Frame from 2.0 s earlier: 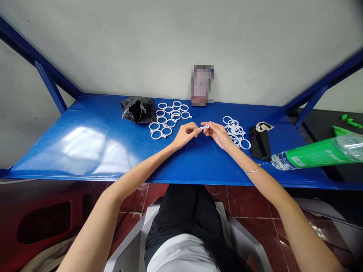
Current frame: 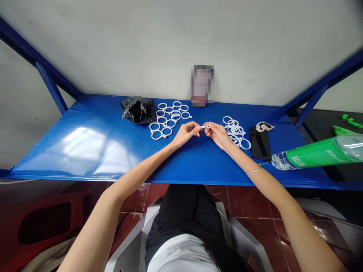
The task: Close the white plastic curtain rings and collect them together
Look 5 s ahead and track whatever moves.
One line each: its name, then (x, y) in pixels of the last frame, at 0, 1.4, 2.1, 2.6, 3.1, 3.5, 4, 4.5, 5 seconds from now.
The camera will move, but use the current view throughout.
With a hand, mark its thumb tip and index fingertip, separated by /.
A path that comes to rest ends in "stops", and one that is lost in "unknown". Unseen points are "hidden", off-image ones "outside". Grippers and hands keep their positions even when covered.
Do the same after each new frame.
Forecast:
left hand: (202, 127)/(201, 130) (198, 121)/(197, 129) (198, 122)/(197, 129) (205, 133)/(202, 119) (205, 133)/(201, 122) (204, 132)/(201, 122) (202, 131)/(200, 121) (204, 130)/(200, 127) (202, 126)/(199, 131)
right hand: (209, 122)/(204, 126) (202, 130)/(200, 125) (203, 130)/(200, 127) (204, 128)/(199, 127) (204, 128)/(200, 129) (204, 128)/(200, 128) (206, 126)/(201, 126) stops

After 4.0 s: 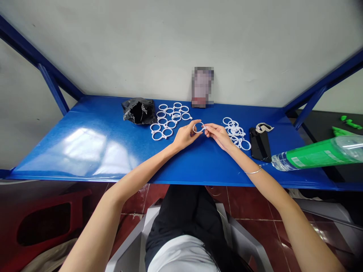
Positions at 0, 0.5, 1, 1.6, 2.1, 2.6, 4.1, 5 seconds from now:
left hand: (202, 132)/(201, 122) (204, 131)/(201, 128) (202, 127)/(199, 132) (203, 128)/(199, 132) (203, 128)/(198, 132) (204, 128)/(199, 133) (203, 128)/(197, 137) (202, 125)/(195, 138)

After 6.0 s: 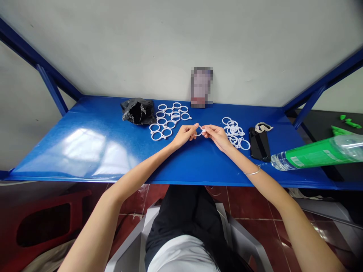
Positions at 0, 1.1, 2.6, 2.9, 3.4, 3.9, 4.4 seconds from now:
left hand: (199, 123)/(192, 137) (205, 134)/(200, 120) (204, 134)/(200, 123) (205, 136)/(202, 127) stops

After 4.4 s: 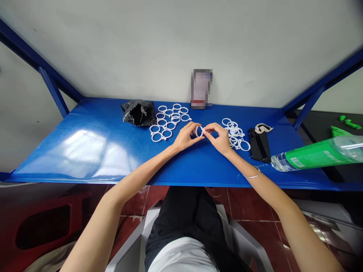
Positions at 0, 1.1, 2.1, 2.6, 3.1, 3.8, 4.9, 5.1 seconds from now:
left hand: (205, 137)/(202, 128) (206, 138)/(201, 128) (203, 134)/(201, 124) (202, 134)/(200, 124) (202, 134)/(200, 124) (202, 134)/(200, 124) (199, 125)/(199, 136) (201, 127)/(199, 134)

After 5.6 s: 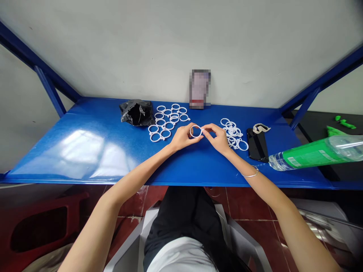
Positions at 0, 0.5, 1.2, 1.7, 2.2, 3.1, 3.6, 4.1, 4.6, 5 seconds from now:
left hand: (203, 136)/(199, 130) (201, 136)/(195, 133) (201, 136)/(195, 134) (201, 136)/(194, 134) (201, 134)/(197, 123) (202, 135)/(198, 125) (202, 135)/(197, 125) (200, 131)/(198, 122) (196, 129)/(198, 131) (194, 131)/(194, 133)

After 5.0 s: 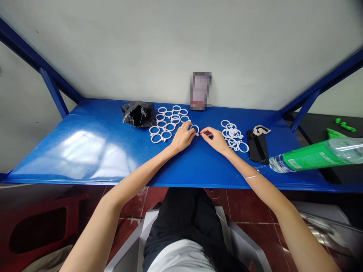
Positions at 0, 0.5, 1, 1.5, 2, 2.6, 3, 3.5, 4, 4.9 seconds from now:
white plastic curtain ring: (194, 130) (187, 130) (184, 129) (182, 128) stops
white plastic curtain ring: (225, 123) (225, 124) (224, 124) (221, 122) (206, 127) (200, 135) (195, 129) (196, 129) (196, 130) (199, 134)
left hand: (194, 133)/(195, 134) (188, 130)/(189, 131) (193, 133)/(197, 130) (186, 130)/(191, 128) (198, 135)/(201, 121) (203, 140)/(203, 130) (200, 134)/(196, 125) (201, 134)/(196, 124) (199, 135)/(199, 123) (204, 140)/(202, 129)
right hand: (202, 133)/(200, 134) (215, 126)/(215, 123) (222, 126)/(222, 126) (220, 123)/(220, 125) (212, 123)/(210, 125) (204, 131)/(202, 131) (201, 133)/(201, 129) (203, 132)/(201, 131) (204, 132)/(202, 131) (202, 134)/(200, 131)

